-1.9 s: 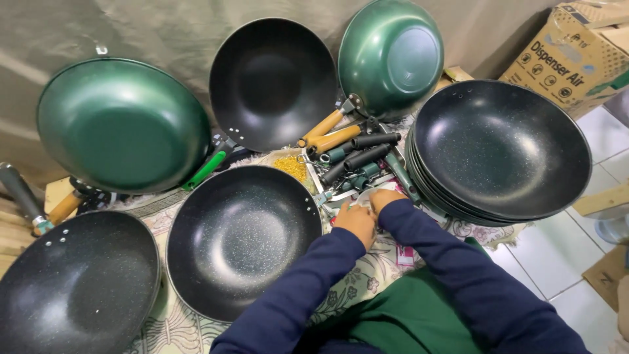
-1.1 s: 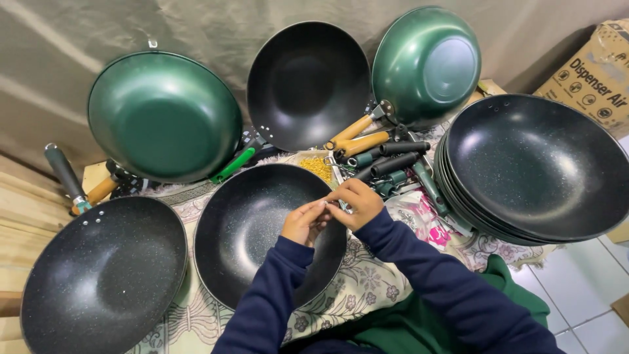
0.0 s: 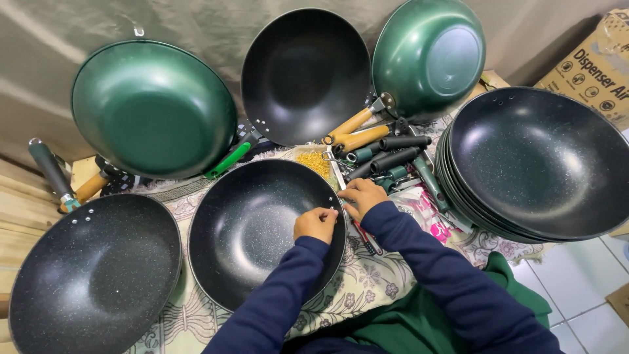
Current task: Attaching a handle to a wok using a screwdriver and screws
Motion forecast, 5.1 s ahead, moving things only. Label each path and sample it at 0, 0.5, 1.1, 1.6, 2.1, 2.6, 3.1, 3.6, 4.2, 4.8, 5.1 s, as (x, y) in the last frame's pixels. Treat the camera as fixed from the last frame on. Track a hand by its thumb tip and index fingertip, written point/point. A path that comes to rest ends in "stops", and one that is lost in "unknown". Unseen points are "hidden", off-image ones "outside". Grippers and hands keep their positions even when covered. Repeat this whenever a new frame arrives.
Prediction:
right hand: (345, 205)/(341, 197) (345, 206)/(341, 196) (349, 205)/(357, 209) (343, 211)/(343, 212) (338, 199)/(343, 199) stops

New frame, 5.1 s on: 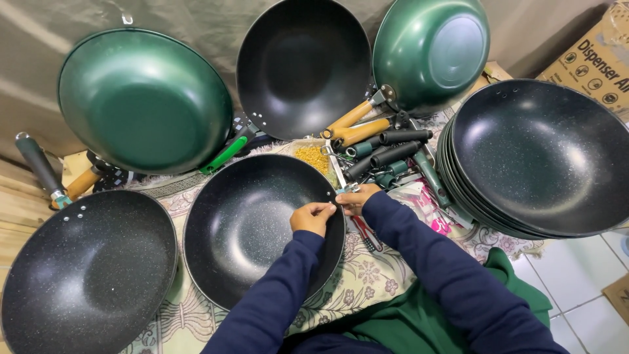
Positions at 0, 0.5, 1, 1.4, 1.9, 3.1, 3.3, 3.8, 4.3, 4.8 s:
left hand: (333, 208)/(330, 205) (333, 210)/(332, 201) (333, 208)/(328, 202) (335, 210)/(328, 201) (334, 208)/(325, 200) (334, 211)/(329, 204) (333, 209)/(327, 204) (334, 208)/(326, 204) (332, 207)/(329, 203) (394, 223)/(395, 220)
right hand: (335, 199)/(343, 198) (335, 199)/(342, 198) (336, 199)/(341, 197) (337, 197)/(342, 196) (335, 198)/(341, 195) (336, 198)/(341, 195) (337, 199)/(339, 194) (338, 198)/(339, 188) (349, 197)/(355, 181) (400, 211)/(399, 207)

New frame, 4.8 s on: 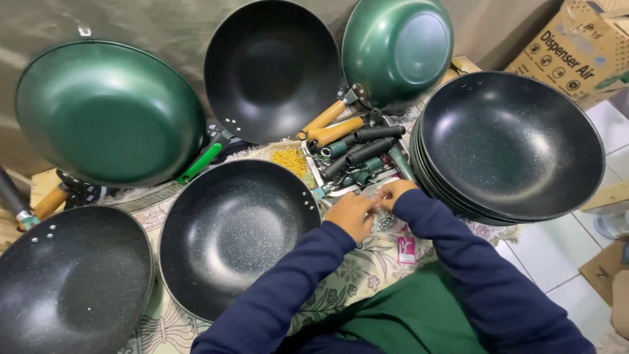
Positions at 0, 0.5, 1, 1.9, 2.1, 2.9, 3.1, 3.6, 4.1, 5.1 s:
small silver nut: hidden hidden hidden (329, 196) (313, 195) (318, 190) (322, 188) (336, 168) (287, 203) (282, 209)
left hand: (371, 217)/(372, 213) (370, 213)/(369, 213) (369, 215)/(368, 213) (331, 204)/(329, 197) (314, 200)/(314, 195) (316, 212)/(304, 202) (329, 225)/(308, 208) (313, 222)/(298, 200) (287, 234)/(283, 214) (287, 242)/(284, 225)
right hand: (379, 205)/(378, 201) (376, 198)/(377, 201) (377, 197)/(376, 200) (330, 203)/(332, 195) (315, 198)/(314, 194) (314, 193)/(318, 187) (318, 189)/(324, 183) (334, 169)/(339, 164) (291, 206)/(288, 201) (288, 215)/(283, 207)

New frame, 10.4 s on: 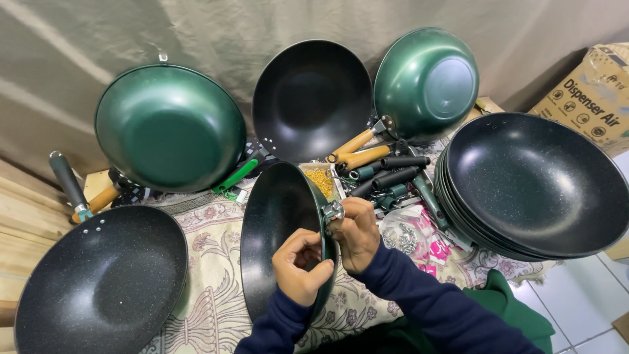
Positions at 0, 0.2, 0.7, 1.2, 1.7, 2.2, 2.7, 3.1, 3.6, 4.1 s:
black speckled wok with green exterior and handle bracket: (288, 245) (288, 245) (286, 244) (291, 243) (288, 274) (270, 267) (284, 259) stops
left hand: (330, 260)/(329, 246) (330, 260)/(330, 247) (337, 245)/(331, 223) (336, 232)/(341, 209) (271, 196)/(260, 192) (232, 210)/(221, 207) (227, 217)/(228, 208) (314, 214)/(314, 203) (355, 245)/(349, 220) (348, 253)/(345, 231)
right hand: (342, 230)/(332, 227) (343, 232)/(333, 229) (339, 222)/(331, 207) (351, 212)/(340, 189) (339, 214)/(330, 193) (338, 229)/(330, 207) (338, 207)/(338, 199) (356, 220)/(358, 217) (360, 228)/(360, 221) (360, 235)/(359, 223)

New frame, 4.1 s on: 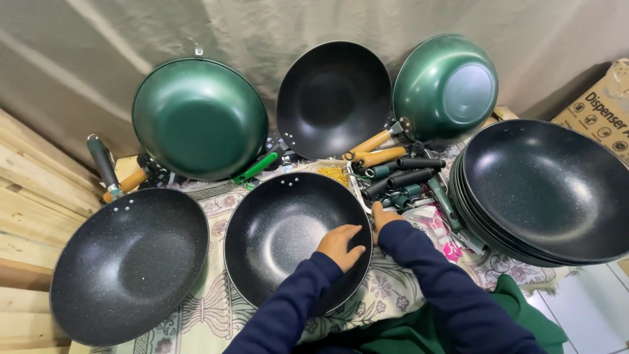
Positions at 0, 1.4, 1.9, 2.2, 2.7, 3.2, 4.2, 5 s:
left hand: (363, 246)/(360, 224) (313, 240)/(297, 209) (310, 238)/(295, 209) (310, 237)/(294, 208) (309, 239)/(295, 209) (308, 238)/(293, 210) (309, 227)/(290, 211) (304, 223)/(298, 219)
right hand: (375, 230)/(374, 218) (296, 223)/(301, 209) (294, 223)/(297, 210) (293, 222)/(296, 209) (294, 224)/(297, 209) (294, 223)/(296, 208) (295, 247)/(300, 224) (296, 243)/(296, 223)

